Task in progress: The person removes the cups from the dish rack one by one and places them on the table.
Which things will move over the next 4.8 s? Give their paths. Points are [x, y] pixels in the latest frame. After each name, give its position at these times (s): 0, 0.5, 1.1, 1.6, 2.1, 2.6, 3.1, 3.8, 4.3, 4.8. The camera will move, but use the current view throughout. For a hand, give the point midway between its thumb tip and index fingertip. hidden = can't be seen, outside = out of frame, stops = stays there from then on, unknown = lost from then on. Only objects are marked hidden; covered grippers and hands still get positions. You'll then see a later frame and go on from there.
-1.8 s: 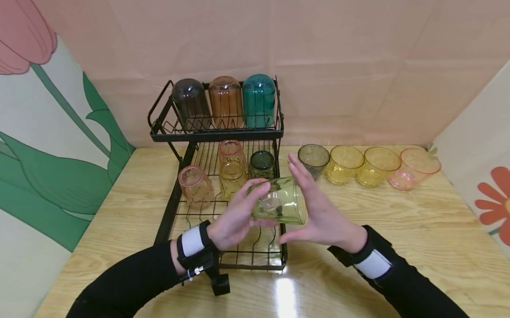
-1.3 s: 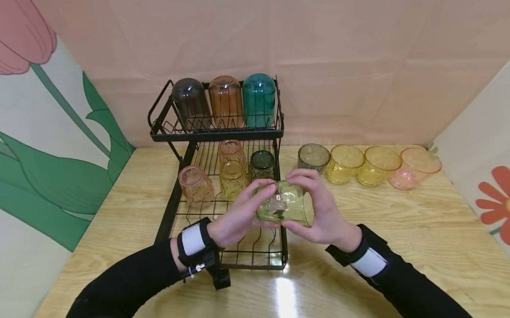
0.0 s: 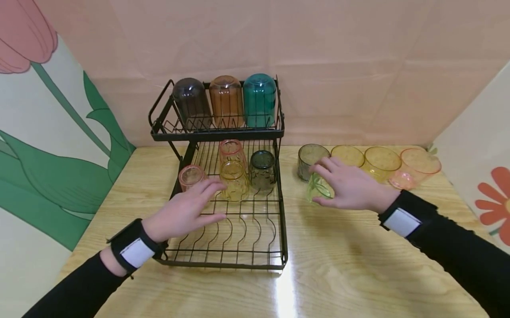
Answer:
peach-pink transparent cup: [194, 182] [194, 182] [194, 182] [194, 182] [194, 182] [200, 187] [199, 186] [196, 181] [212, 188] [270, 201]
left hand: [240, 201] [236, 205] [231, 201] [223, 175] [228, 170] [226, 180] [224, 178] [218, 174] [236, 188] [284, 188]
right hand: [324, 186] [316, 193] [314, 189] [315, 185] [321, 195] [329, 209] [335, 208] [332, 213] [326, 217] [320, 216]

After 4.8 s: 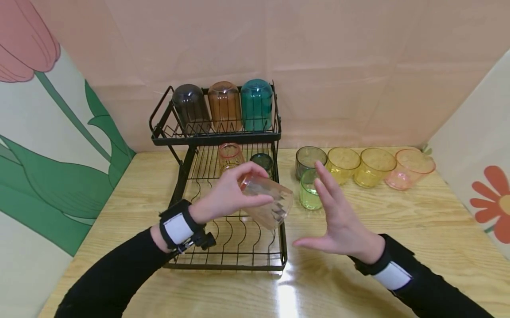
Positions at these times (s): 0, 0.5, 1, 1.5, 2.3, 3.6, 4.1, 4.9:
peach-pink transparent cup: [267, 200] [285, 207] [287, 210] [316, 217] [365, 199] [348, 195] [349, 189] [349, 189]
left hand: [282, 189] [296, 187] [298, 193] [270, 209] [243, 201] [239, 204] [254, 180] [265, 180]
right hand: [316, 215] [301, 212] [308, 214] [332, 215] [367, 195] [349, 191] [350, 185] [350, 195]

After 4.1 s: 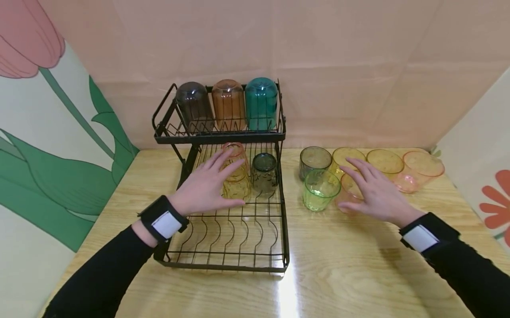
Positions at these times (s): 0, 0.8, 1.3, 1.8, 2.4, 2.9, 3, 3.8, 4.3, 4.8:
yellow transparent cup: [237, 186] [237, 186] [237, 185] [237, 185] [233, 178] [252, 183] [260, 186] [307, 221] [311, 229] [347, 233]
left hand: [257, 180] [268, 180] [263, 181] [261, 180] [256, 174] [269, 179] [274, 180] [312, 198] [314, 209] [275, 203]
right hand: [355, 187] [355, 198] [352, 202] [349, 210] [347, 213] [344, 211] [344, 211] [322, 224] [326, 228] [360, 227]

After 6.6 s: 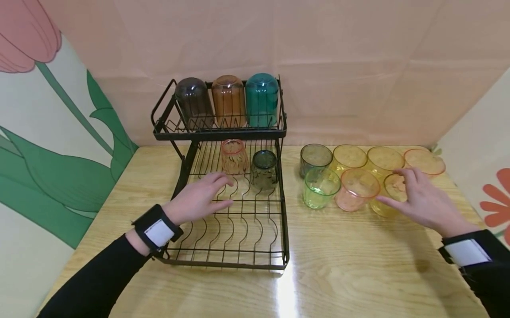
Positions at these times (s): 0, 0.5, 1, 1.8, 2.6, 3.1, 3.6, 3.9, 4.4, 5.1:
smoky gray transparent cup: [264, 172] [264, 172] [264, 172] [267, 177] [267, 176] [267, 165] [280, 178] [300, 193] [308, 199] [316, 212]
left hand: [247, 194] [266, 176] [294, 162] [293, 159] [291, 157] [291, 148] [300, 162] [311, 171] [311, 179] [314, 188]
right hand: [403, 187] [402, 185] [381, 193] [373, 201] [369, 207] [367, 210] [360, 215] [356, 221] [336, 224] [329, 210]

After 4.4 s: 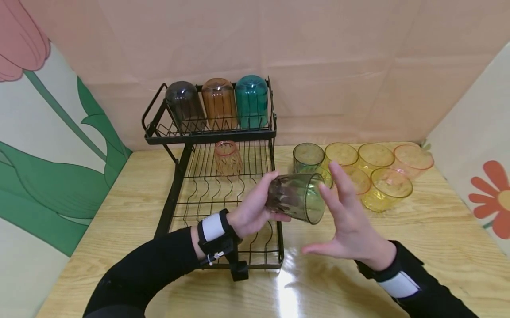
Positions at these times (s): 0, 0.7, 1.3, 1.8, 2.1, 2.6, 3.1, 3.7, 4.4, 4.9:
smoky gray transparent cup: [296, 197] [302, 208] [369, 221] [426, 213] [438, 200] [425, 194] [420, 190] [419, 191] [422, 191] [425, 190]
left hand: [302, 178] [304, 186] [261, 183] [244, 179] [243, 179] [244, 180] [243, 181] [241, 183] [240, 171] [253, 154]
right hand: [324, 220] [317, 207] [374, 213] [429, 200] [443, 184] [432, 177] [428, 174] [429, 170] [405, 170] [353, 202]

